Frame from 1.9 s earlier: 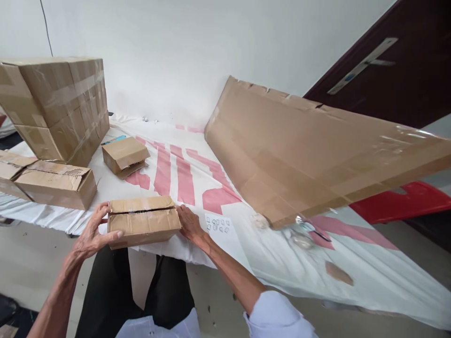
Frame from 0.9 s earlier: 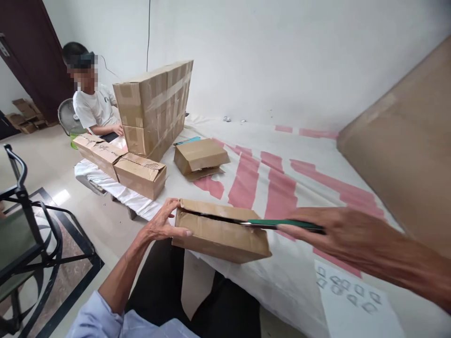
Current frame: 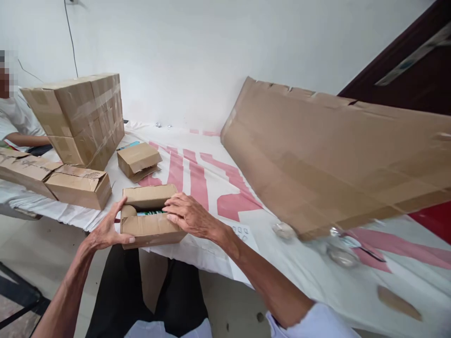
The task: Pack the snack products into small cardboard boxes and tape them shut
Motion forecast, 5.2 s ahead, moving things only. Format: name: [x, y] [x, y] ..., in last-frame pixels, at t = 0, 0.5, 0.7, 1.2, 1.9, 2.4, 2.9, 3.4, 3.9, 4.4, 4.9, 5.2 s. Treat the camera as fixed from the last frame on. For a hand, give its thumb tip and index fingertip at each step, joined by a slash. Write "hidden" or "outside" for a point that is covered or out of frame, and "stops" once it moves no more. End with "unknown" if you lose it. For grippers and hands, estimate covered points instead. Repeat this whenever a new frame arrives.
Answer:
small brown cardboard box: [151, 217] [154, 219] [152, 220] [156, 223] [157, 222] [162, 222] stops
green snack canister: [150, 213] [150, 213] [150, 213] [150, 213] [150, 225] [165, 216] [164, 190] [155, 154] [155, 160] [196, 132] [204, 158] [199, 158]
small cardboard box with loose flaps: [139, 161] [139, 161] [139, 161] [139, 161] [139, 161] [139, 161] [139, 161] [139, 161] [139, 161] [141, 159] [138, 156] [143, 152]
left hand: [135, 237]/[127, 196] [131, 225]/[136, 210] [131, 219]/[134, 205] [138, 242]/[134, 203] [139, 245]/[128, 199] [142, 241]/[131, 194] [147, 202]/[137, 166] [161, 162]/[152, 146] [158, 162]/[152, 154] [144, 158]/[132, 136] [134, 161]/[129, 153] [130, 146]/[126, 143]
right hand: [168, 214]/[161, 214] [170, 219]/[178, 222] [175, 235]/[185, 242] [173, 222]/[177, 221] [159, 234]/[154, 219] [172, 213]/[165, 193] [181, 180]/[171, 177] [165, 157]/[151, 158] [159, 160]/[150, 166] [188, 151]/[185, 141] [198, 170]/[195, 167] [194, 170]/[192, 166]

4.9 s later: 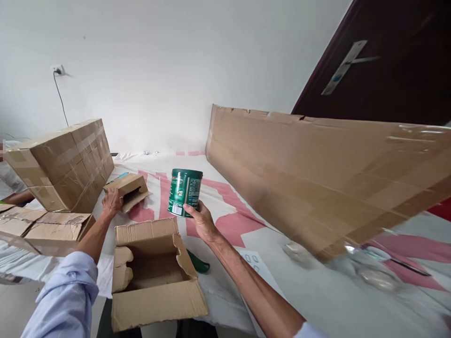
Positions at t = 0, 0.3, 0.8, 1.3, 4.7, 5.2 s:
green utility knife: [199, 263] [199, 263] [199, 263] [199, 263] [179, 244] [182, 247]
green snack canister: [185, 192] [180, 193] [158, 200] [143, 212] hidden hidden
small cardboard box with loose flaps: [128, 192] [131, 187] [123, 160] stops
small cardboard box with torn top: [60, 233] [60, 233] [60, 233] [60, 233] [60, 233] [85, 227]
left hand: [123, 197]/[119, 190] [119, 182]/[115, 179] [112, 181]/[108, 175] [137, 224]/[144, 203] unknown
right hand: [183, 204]/[182, 198] [180, 204]/[180, 198] [160, 212]/[162, 204] [148, 222]/[141, 203] [178, 250]/[177, 247] [185, 254]/[181, 250]

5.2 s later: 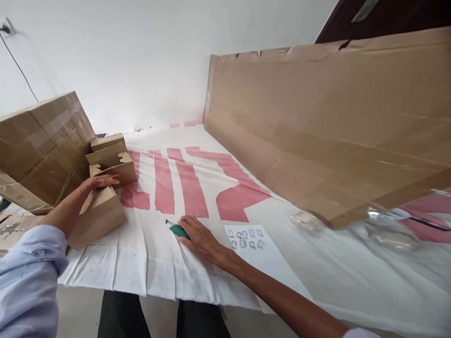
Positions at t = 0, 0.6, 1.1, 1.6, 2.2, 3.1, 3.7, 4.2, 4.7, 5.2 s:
green utility knife: [179, 231] [183, 233] [181, 216] hidden hidden hidden [185, 233] stops
small cardboard box with torn top: [74, 225] [99, 214] [142, 238] [144, 241] [145, 250] [144, 254] [138, 241] stops
strip of clear tape: hidden hidden hidden [139, 231] [139, 231] [146, 232] [257, 194] [331, 201] [304, 218] [301, 219]
right hand: [182, 236]/[178, 233] [188, 240]/[188, 238] [185, 222]/[183, 218] [173, 216]/[167, 214] [169, 225]/[165, 224] [143, 228]/[150, 237] [262, 185]/[259, 192] [335, 190]/[329, 200] [292, 219]/[290, 226] [297, 221]/[297, 223]

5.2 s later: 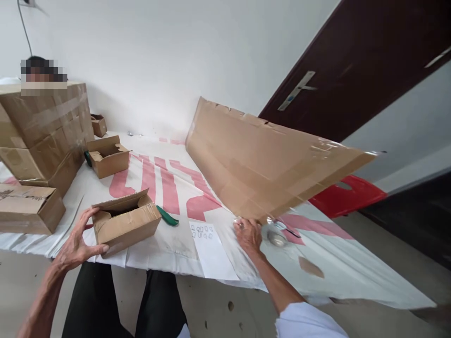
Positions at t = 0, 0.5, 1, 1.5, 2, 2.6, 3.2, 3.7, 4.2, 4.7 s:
small cardboard box with torn top: [127, 223] [126, 227] [129, 228] [128, 228] [137, 222] [133, 230] [123, 224] stops
left hand: [108, 242]/[100, 208] [118, 253]/[102, 209] [130, 255]/[111, 210] [126, 258]/[113, 214] [135, 254]/[123, 215] [130, 251]/[119, 213] [106, 246]/[90, 211] [105, 245]/[96, 219] [104, 242]/[98, 212] [104, 241]/[98, 212]
right hand: [236, 224]/[236, 226] [231, 219]/[231, 221] [147, 223]/[141, 220] [132, 224]/[127, 217] [120, 235]/[118, 236] [123, 213]/[125, 221] [208, 224]/[209, 230] [215, 230]/[216, 236] [217, 233]/[215, 239] [220, 233]/[218, 239]

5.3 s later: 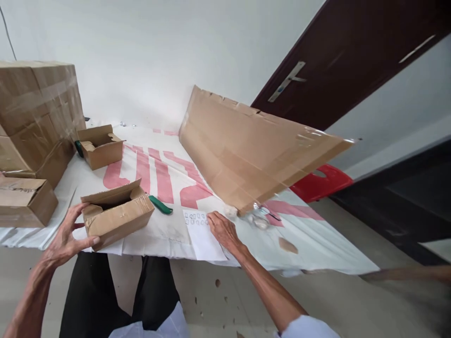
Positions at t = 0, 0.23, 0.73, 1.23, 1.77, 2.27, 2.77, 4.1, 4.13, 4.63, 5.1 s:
small cardboard box with torn top: [118, 215] [125, 217] [125, 228] [122, 222] [116, 228] [116, 228] [116, 228] [106, 178] [104, 178] [97, 162] [87, 151]
yellow snack box: hidden [125, 216] [121, 233] [122, 223] [122, 186] [114, 158] [115, 173] [110, 159] [110, 159] hidden hidden
left hand: [99, 233]/[92, 204] [100, 244]/[95, 204] [100, 255]/[98, 208] [102, 243]/[96, 198] [92, 214]/[87, 178] [103, 170]/[98, 165] [105, 182]/[104, 186] [80, 193]/[76, 192] [86, 198]/[83, 198] [112, 177]/[109, 176] [100, 180]/[98, 167]
right hand: [207, 218]/[204, 222] [173, 211]/[165, 205] [135, 230]/[129, 224] [134, 229]/[133, 220] [137, 176]/[131, 171] [127, 153]/[125, 146] [122, 165]/[121, 162] [121, 165]/[121, 167] [121, 165]/[121, 167] [157, 209]/[156, 201] [162, 213]/[158, 207]

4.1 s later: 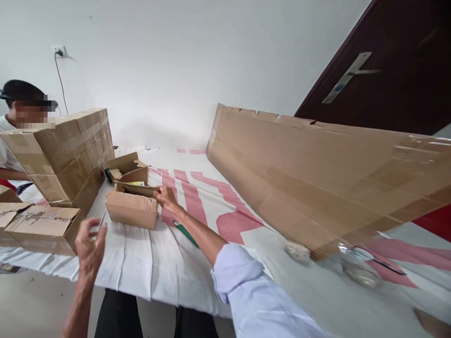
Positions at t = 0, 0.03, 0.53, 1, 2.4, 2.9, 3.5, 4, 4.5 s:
green utility knife: [186, 233] [186, 233] [189, 232] [189, 236] hidden hidden hidden [201, 235] [201, 235]
small cardboard box with torn top: [133, 205] [131, 204] [125, 187] [116, 176] stops
small taped cardboard box with black print: [46, 230] [46, 230] [46, 230] [46, 230] [146, 250] [156, 249] [148, 256] [148, 234] [131, 244]
small white sticker: hidden hidden hidden hidden hidden [139, 249] hidden hidden [268, 259]
left hand: [109, 220]/[106, 219] [114, 226]/[112, 225] [139, 201]/[136, 200] [128, 206]/[125, 192] [119, 279]/[117, 234] [143, 284]/[129, 237] [152, 284]/[137, 238] [131, 262]/[123, 228] [125, 266]/[112, 232]
right hand: [148, 190]/[148, 192] [148, 190]/[148, 192] [189, 240]/[188, 230] [196, 245]/[191, 237] [172, 245]/[167, 231] [174, 233]/[166, 225] [146, 244]/[145, 249] [144, 267]/[147, 272] [272, 262]/[272, 266]

